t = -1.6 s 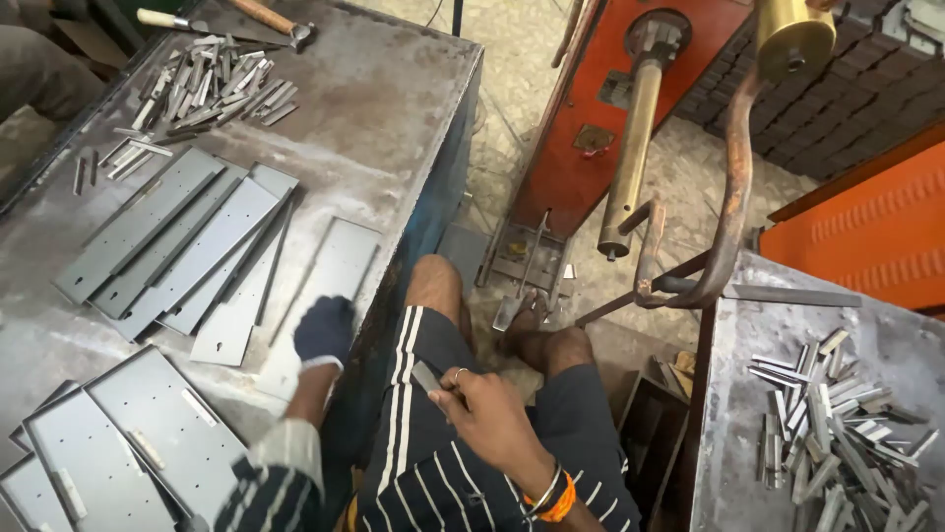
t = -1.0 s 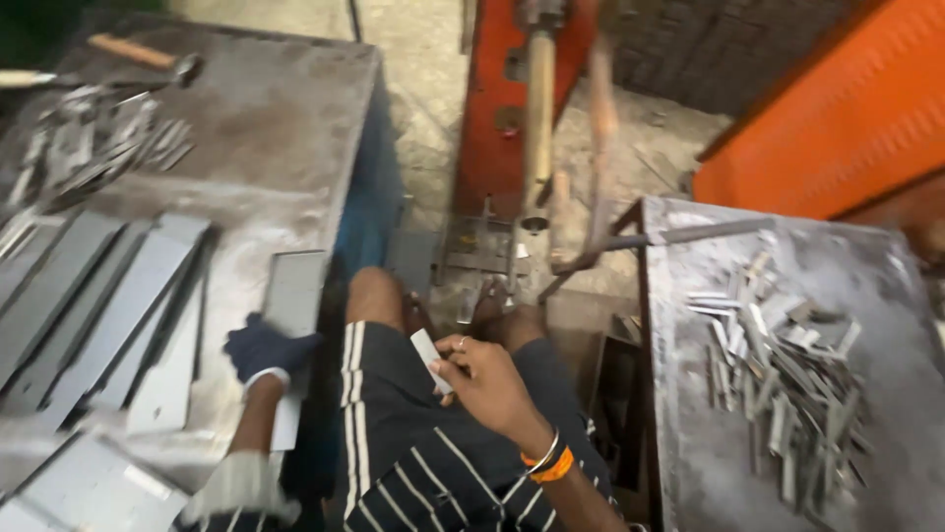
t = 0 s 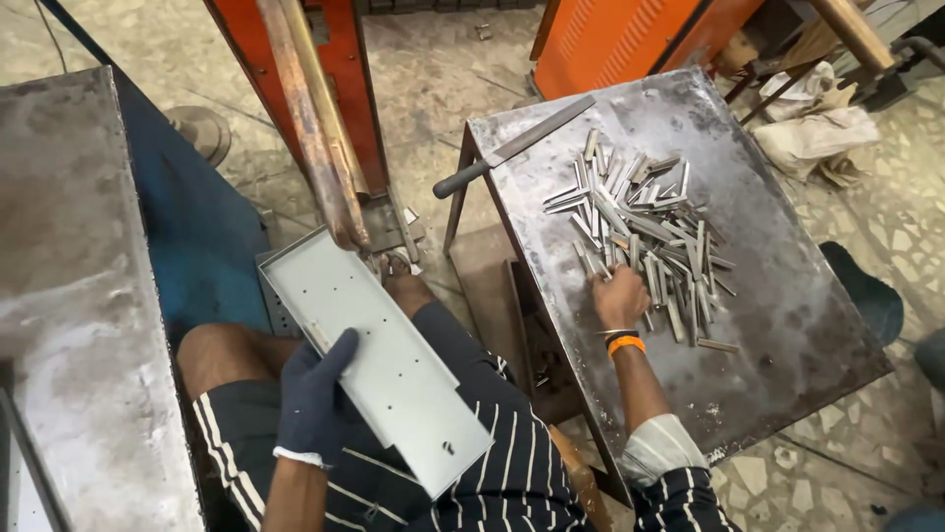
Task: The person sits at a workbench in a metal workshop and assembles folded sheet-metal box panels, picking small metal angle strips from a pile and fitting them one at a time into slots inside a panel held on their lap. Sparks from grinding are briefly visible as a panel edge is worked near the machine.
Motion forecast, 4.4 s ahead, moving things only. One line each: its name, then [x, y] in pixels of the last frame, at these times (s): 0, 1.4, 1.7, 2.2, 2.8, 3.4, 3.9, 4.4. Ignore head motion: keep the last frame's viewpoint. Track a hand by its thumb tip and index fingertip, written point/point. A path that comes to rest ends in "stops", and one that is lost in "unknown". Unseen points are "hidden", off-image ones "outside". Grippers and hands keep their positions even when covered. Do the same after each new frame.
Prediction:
folded grey sheet-metal panel: [376, 362] [357, 365] [330, 376] [285, 397] [74, 472] [53, 496] [107, 467] [59, 389]
small flat metal spacer: hidden [419, 341] [379, 335] [386, 323] [397, 307] [399, 308] [406, 299] [400, 296]
small metal angle strip: [602, 267] [391, 330] [368, 347] [375, 310] [371, 275] [372, 280] [384, 272] [369, 260]
left hand: [349, 337]/[355, 328] [389, 347]/[390, 332] [383, 358]/[379, 339] [358, 364]/[355, 343] [352, 352]/[332, 317] [329, 330]/[318, 299] [335, 322]/[327, 294] [305, 253]/[295, 222]
right hand: [595, 275]/[609, 269] [414, 351]/[424, 329] [392, 333]/[392, 326] [389, 326]/[404, 294] [384, 308]/[386, 263] [380, 301]/[379, 259] [386, 290]/[400, 272] [382, 294]/[380, 243]

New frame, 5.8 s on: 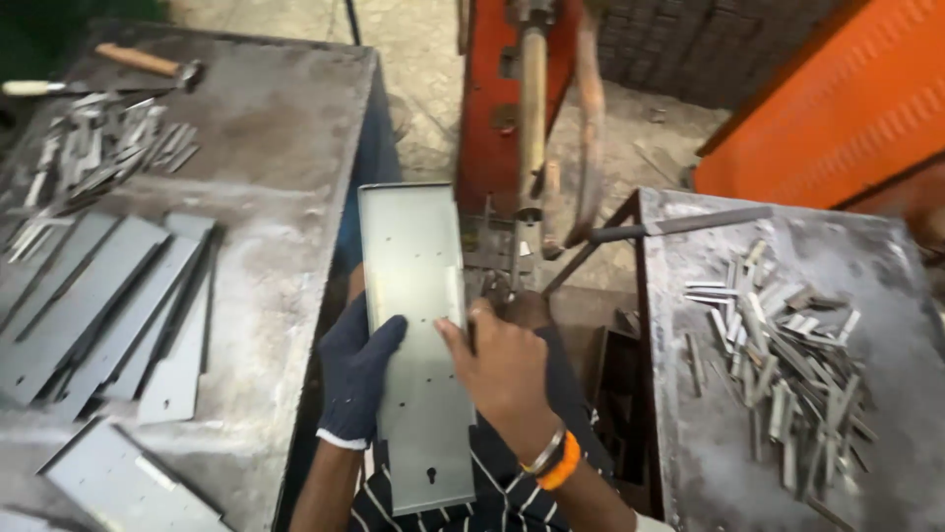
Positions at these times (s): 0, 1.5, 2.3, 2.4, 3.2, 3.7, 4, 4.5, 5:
folded grey sheet-metal panel: [418, 343] [47, 460] [47, 460] [47, 460] hidden hidden hidden hidden hidden
folded grey sheet-metal panel: [182, 347] [250, 327] [242, 285] [248, 272] [508, 340] [510, 353] [513, 352] [531, 344] [517, 343]
small flat metal spacer: [471, 334] [375, 375] [383, 364] [393, 357] [714, 368] [725, 368] [731, 369] [568, 360] [540, 332]
left hand: [398, 322]/[390, 292] [287, 354]/[285, 358] [245, 268]/[214, 259] [245, 255]/[258, 264] [485, 303]/[493, 304] [492, 319]/[492, 319] [494, 319]/[496, 316] [523, 340]/[526, 330] [518, 344]/[516, 331]
right hand: [441, 321]/[474, 327] [377, 380]/[399, 389] [388, 371]/[408, 381] [396, 364]/[416, 374] [688, 358]/[705, 370] [697, 365]/[712, 357] [721, 363]/[732, 368] [563, 363]/[572, 351] [543, 335]/[548, 333]

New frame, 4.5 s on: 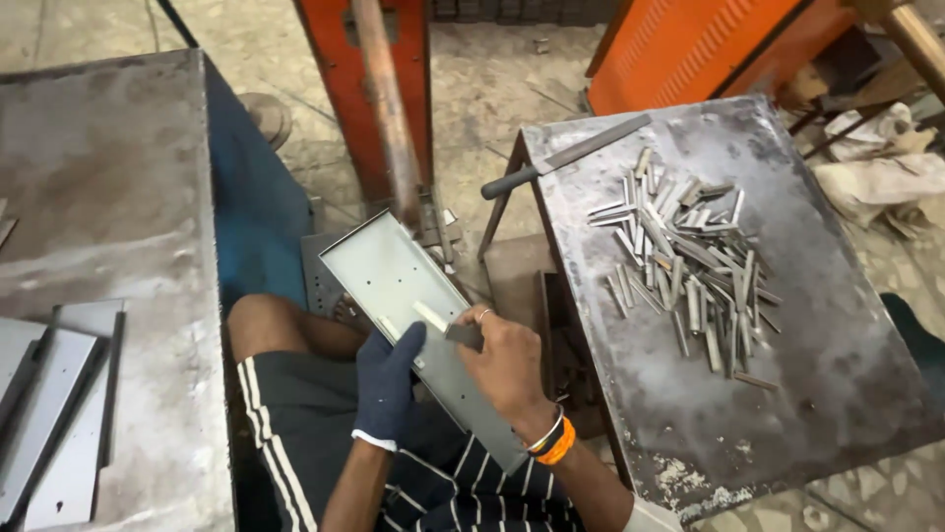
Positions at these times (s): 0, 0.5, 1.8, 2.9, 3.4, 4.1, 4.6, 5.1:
folded grey sheet-metal panel: [421, 332] [405, 337] [397, 322] [376, 250] [377, 243] [327, 323] [254, 490] [216, 497]
small flat metal spacer: [464, 335] [417, 322] [448, 287] [441, 277] hidden hidden hidden hidden
small metal angle strip: [433, 318] [402, 321] [428, 250] [425, 239] [425, 232] [363, 282] hidden hidden
left hand: [417, 330]/[421, 318] [411, 337]/[409, 323] [384, 303]/[373, 266] [364, 217]/[359, 176] [365, 212]/[367, 171] [307, 300]/[300, 260] [226, 486]/[196, 470] [173, 489]/[132, 483]
right hand: [459, 340]/[466, 325] [420, 324]/[426, 319] [431, 276]/[438, 242] [423, 276]/[434, 225] [415, 273]/[429, 243] [360, 322]/[376, 291] [260, 451]/[288, 443] [214, 447]/[240, 436]

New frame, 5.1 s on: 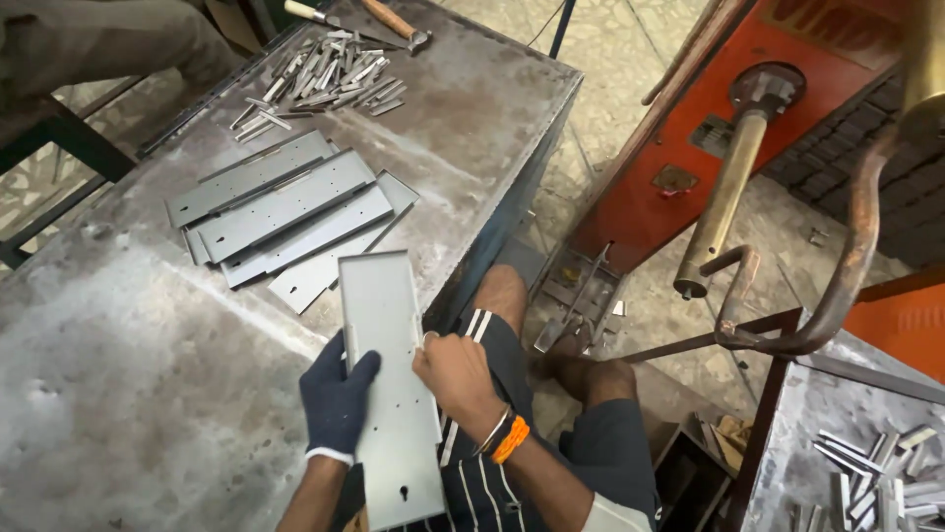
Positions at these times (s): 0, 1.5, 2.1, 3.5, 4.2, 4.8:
folded grey sheet-metal panel: [390, 387] [523, 329] [397, 345] [178, 400] [204, 393] [204, 393]
folded grey sheet-metal panel: [313, 236] [313, 236] [313, 236] [313, 236] [313, 236] [381, 279]
folded grey sheet-metal panel: [343, 254] [343, 254] [343, 254] [343, 254] [355, 243] [422, 288]
small flat metal spacer: hidden hidden [459, 331] [440, 350] [448, 340] [445, 340]
left hand: [374, 357]/[353, 328] [465, 304]/[458, 281] [357, 316]/[353, 314] [256, 364]/[217, 366] [356, 268]/[352, 269] [412, 302]/[399, 273]
right hand: [416, 353]/[433, 360] [497, 305]/[511, 321] [456, 338]/[468, 354] [440, 350]/[438, 349] [452, 342]/[446, 333] [449, 341]/[441, 333]

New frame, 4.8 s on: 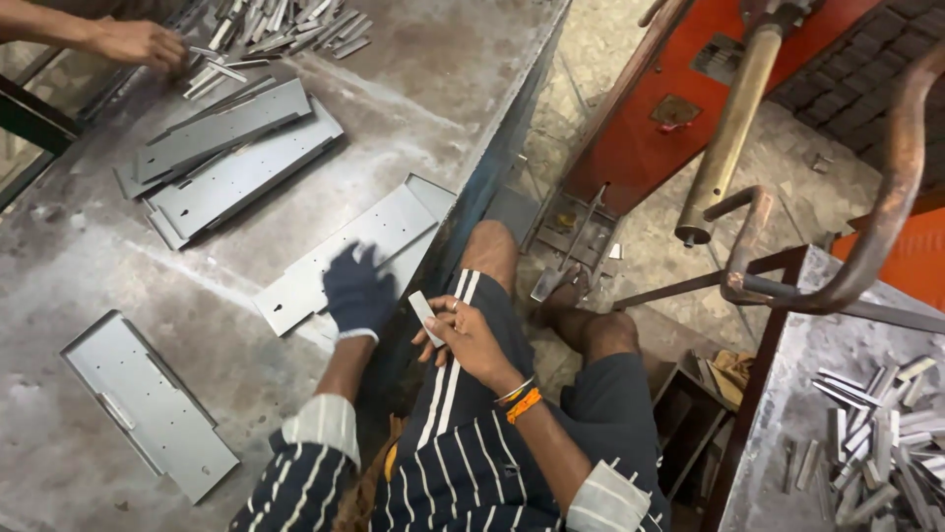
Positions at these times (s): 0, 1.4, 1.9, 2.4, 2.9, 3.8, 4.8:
folded grey sheet-metal panel: [347, 257] [491, 313] [625, 414] [677, 436] [724, 431] [786, 487] outside
small flat metal spacer: [425, 316] [566, 324] [772, 513] [798, 483] [665, 429] [715, 429] [750, 404]
small metal angle strip: hidden hidden hidden [817, 475] [667, 391] [706, 384] [750, 364]
left hand: [389, 275]/[373, 245] [425, 241]/[495, 232] [576, 339]/[590, 341] [606, 371]/[606, 366] [638, 390]/[636, 385] [627, 398]/[625, 383] [701, 362]/[697, 325]
right hand: [429, 318]/[422, 308] [563, 338]/[560, 332] [755, 490]/[762, 505] [783, 470]/[798, 483] [658, 428]/[674, 419] [709, 418]/[740, 394] [739, 394]/[749, 395]

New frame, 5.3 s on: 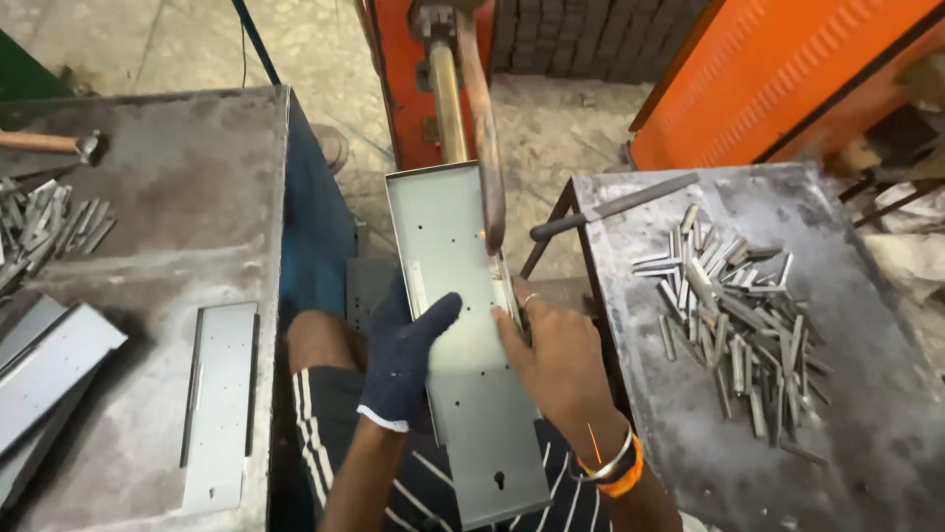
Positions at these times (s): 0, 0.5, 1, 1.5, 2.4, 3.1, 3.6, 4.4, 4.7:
folded grey sheet-metal panel: [465, 343] [439, 275] [403, 292] [287, 359] outside outside hidden hidden hidden
folded grey sheet-metal panel: hidden hidden [172, 401] [172, 401] [172, 401] [195, 382] [171, 383] [514, 378] [510, 372]
small flat metal spacer: hidden hidden hidden hidden [293, 455] [345, 396] [425, 357] [670, 336] [614, 336]
small metal angle strip: [501, 285] [489, 272] [485, 285] [417, 302] hidden hidden hidden hidden hidden
small metal angle strip: hidden hidden hidden hidden hidden hidden hidden [657, 323] [586, 313]
left hand: [456, 305]/[446, 274] [437, 253]/[421, 199] [434, 264]/[423, 206] [366, 310]/[350, 256] outside [268, 389]/[183, 393] [175, 379]/[177, 357] [456, 347]/[458, 338] [460, 350]/[463, 344]
right hand: [502, 320]/[520, 309] [488, 307]/[496, 260] [480, 332]/[496, 281] [412, 337]/[431, 319] [296, 464]/[321, 458] [345, 403]/[364, 403] [426, 358]/[425, 354] [661, 339]/[681, 336] [601, 329]/[607, 328]

